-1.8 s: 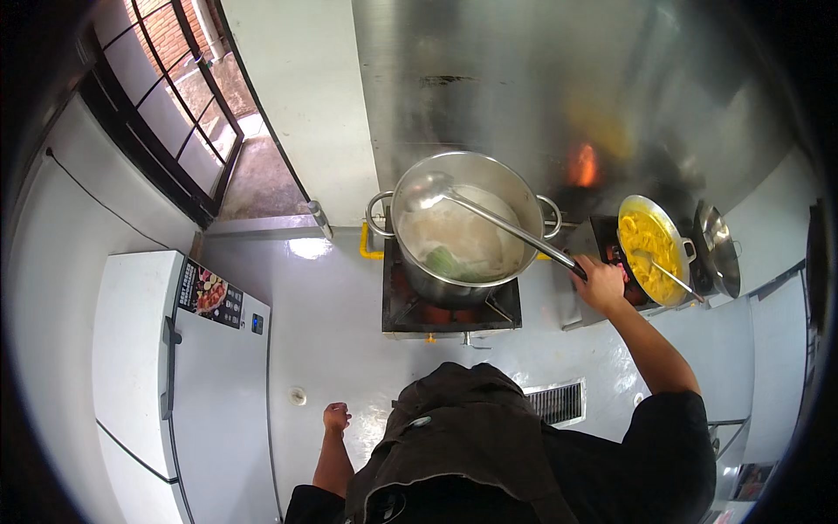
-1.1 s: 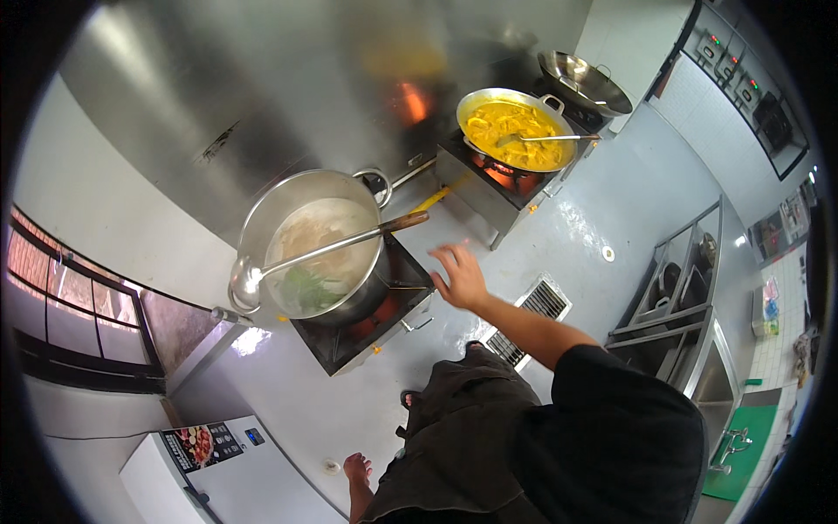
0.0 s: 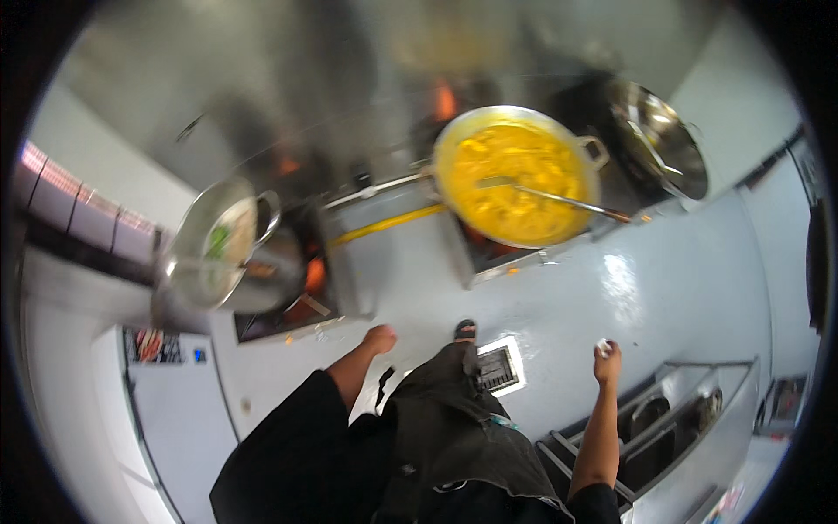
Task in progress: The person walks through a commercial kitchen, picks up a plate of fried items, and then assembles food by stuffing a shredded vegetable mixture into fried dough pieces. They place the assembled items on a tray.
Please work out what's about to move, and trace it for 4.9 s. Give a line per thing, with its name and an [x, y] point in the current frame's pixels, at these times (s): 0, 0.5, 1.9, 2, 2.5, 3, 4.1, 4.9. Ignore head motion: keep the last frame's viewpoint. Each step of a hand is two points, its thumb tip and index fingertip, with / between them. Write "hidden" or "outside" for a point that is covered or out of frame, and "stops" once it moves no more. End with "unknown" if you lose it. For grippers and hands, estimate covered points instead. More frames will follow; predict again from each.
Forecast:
left hand: [395, 339]/[389, 339] [436, 300]/[434, 301] [732, 268]/[727, 265] [735, 268]/[732, 265] [731, 266]/[728, 264] [781, 316]/[778, 315] [791, 361]/[789, 361] [788, 396]/[787, 394]
right hand: [595, 350]/[608, 341] [613, 235]/[617, 212] [709, 319]/[700, 328] [718, 322]/[712, 331] [756, 347]/[753, 353] [737, 370]/[733, 373] [757, 396]/[755, 397] [772, 420]/[771, 422]

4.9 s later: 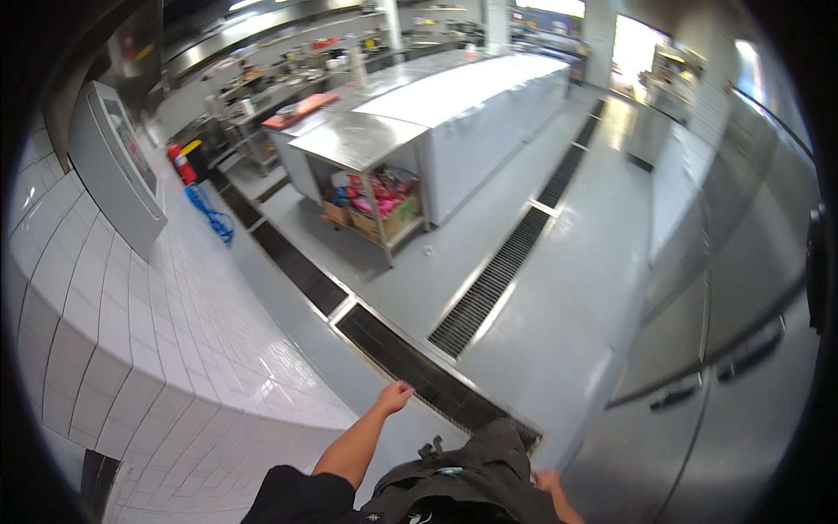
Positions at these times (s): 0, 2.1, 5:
left hand: [411, 394]/[406, 395] [551, 116]/[549, 118] unknown
right hand: [524, 478]/[528, 471] [597, 157]/[598, 161] [604, 69]/[604, 70]

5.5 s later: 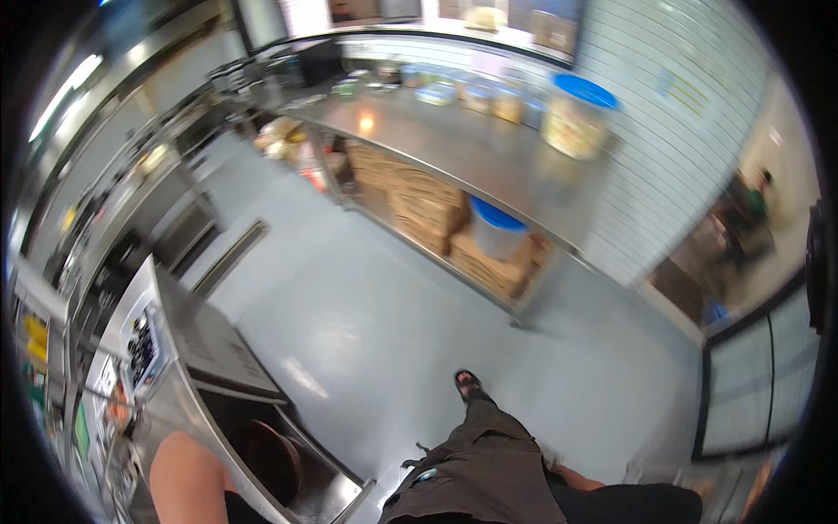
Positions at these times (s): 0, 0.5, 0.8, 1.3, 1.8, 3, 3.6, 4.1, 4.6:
dark plate of fried pieces: hidden hidden hidden [144, 160] [144, 160] [144, 160] [144, 160] [152, 154] [164, 142]
long golden fried fritter: hidden hidden hidden hidden hidden [141, 150] [139, 159] [145, 152] [158, 140]
right hand: [538, 471]/[540, 475] [405, 203]/[407, 207] [385, 223]/[385, 226] [313, 175]/[315, 177] [268, 149]/[274, 153] [159, 146]/[160, 149] [150, 162]/[151, 163] [159, 153]/[158, 155] [169, 142]/[168, 145]

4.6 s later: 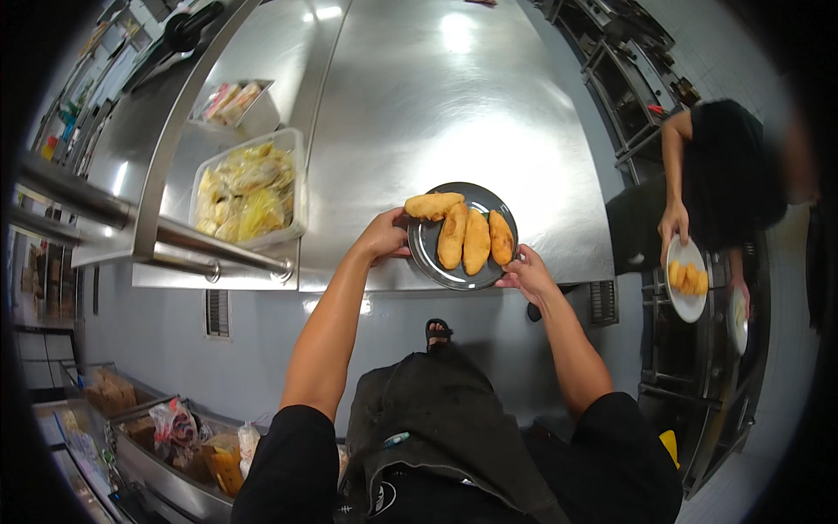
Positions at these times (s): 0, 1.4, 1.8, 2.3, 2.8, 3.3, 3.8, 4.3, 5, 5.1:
dark plate of fried pieces: [462, 237] [96, 390] [77, 383] [63, 379] [64, 408] hidden hidden hidden hidden hidden
long golden fried fritter: [433, 204] [86, 418] [61, 387] [58, 377] [60, 409] hidden hidden hidden hidden hidden
left hand: [410, 237]/[414, 205] [114, 412]/[113, 410] [88, 392]/[88, 395] [72, 385]/[73, 391] [70, 409]/[74, 419] unknown
right hand: [504, 263]/[504, 251] [101, 406]/[99, 415] [70, 387]/[66, 374] [59, 372]/[59, 371] [57, 379]/[60, 382] [71, 384]/[73, 384] [73, 399]/[74, 398] [77, 402]/[79, 400] [79, 366]/[86, 363] [76, 363]/[83, 359]

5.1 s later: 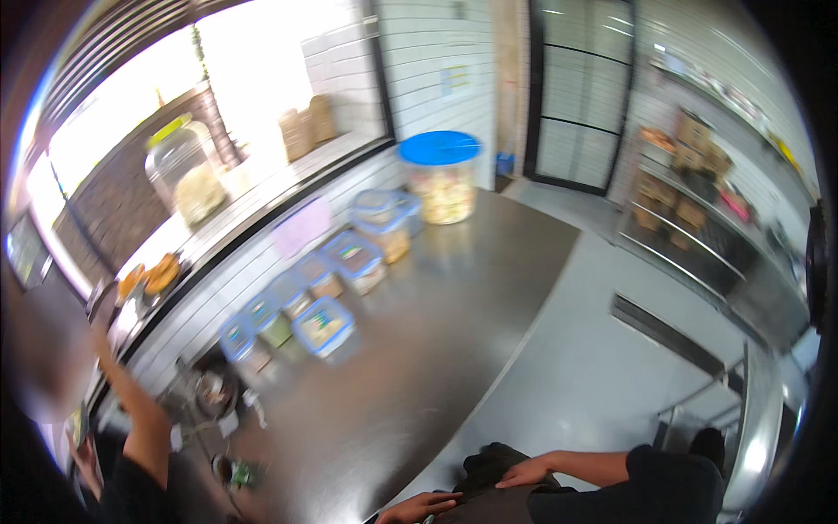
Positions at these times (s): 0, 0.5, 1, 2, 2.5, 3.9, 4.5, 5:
left hand: [455, 497]/[461, 495] [558, 430]/[561, 424] [596, 361]/[581, 361] [687, 253]/[681, 255] [696, 201]/[693, 198] [700, 188]/[695, 186] stops
right hand: [497, 490]/[500, 488] [603, 426]/[600, 432] [657, 366]/[641, 383] [701, 306]/[700, 309] [722, 261]/[722, 262] [731, 192]/[736, 192] [738, 194]/[743, 195] [738, 196]/[741, 198]

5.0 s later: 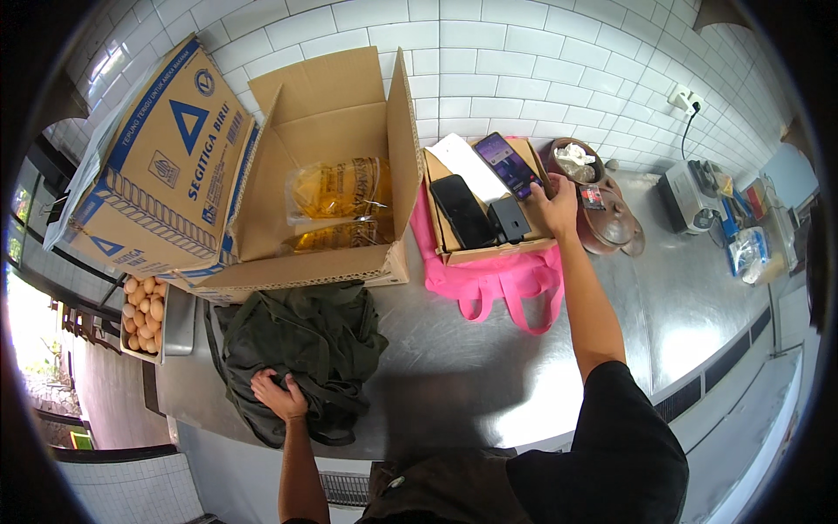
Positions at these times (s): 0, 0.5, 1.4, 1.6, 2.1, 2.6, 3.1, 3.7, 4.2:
pile of dark green aprons: [297, 360] [297, 360] [297, 360] [300, 355] [280, 326] [291, 345] [286, 344] [277, 342] [287, 352]
left hand: [290, 372]/[273, 373] [289, 373]/[273, 373] [297, 395]/[267, 384] [337, 420]/[295, 400] [252, 356]/[226, 346] [313, 395]/[285, 375] [254, 408]/[235, 400] [284, 390]/[252, 371] [360, 486]/[352, 486]
right hand: [532, 186]/[550, 176] [500, 179]/[508, 157] [489, 312]/[517, 287] [468, 346]/[497, 314] [470, 341]/[497, 314] [483, 338]/[498, 322] [478, 344]/[487, 330] [327, 371]/[343, 337] [343, 374]/[345, 365]

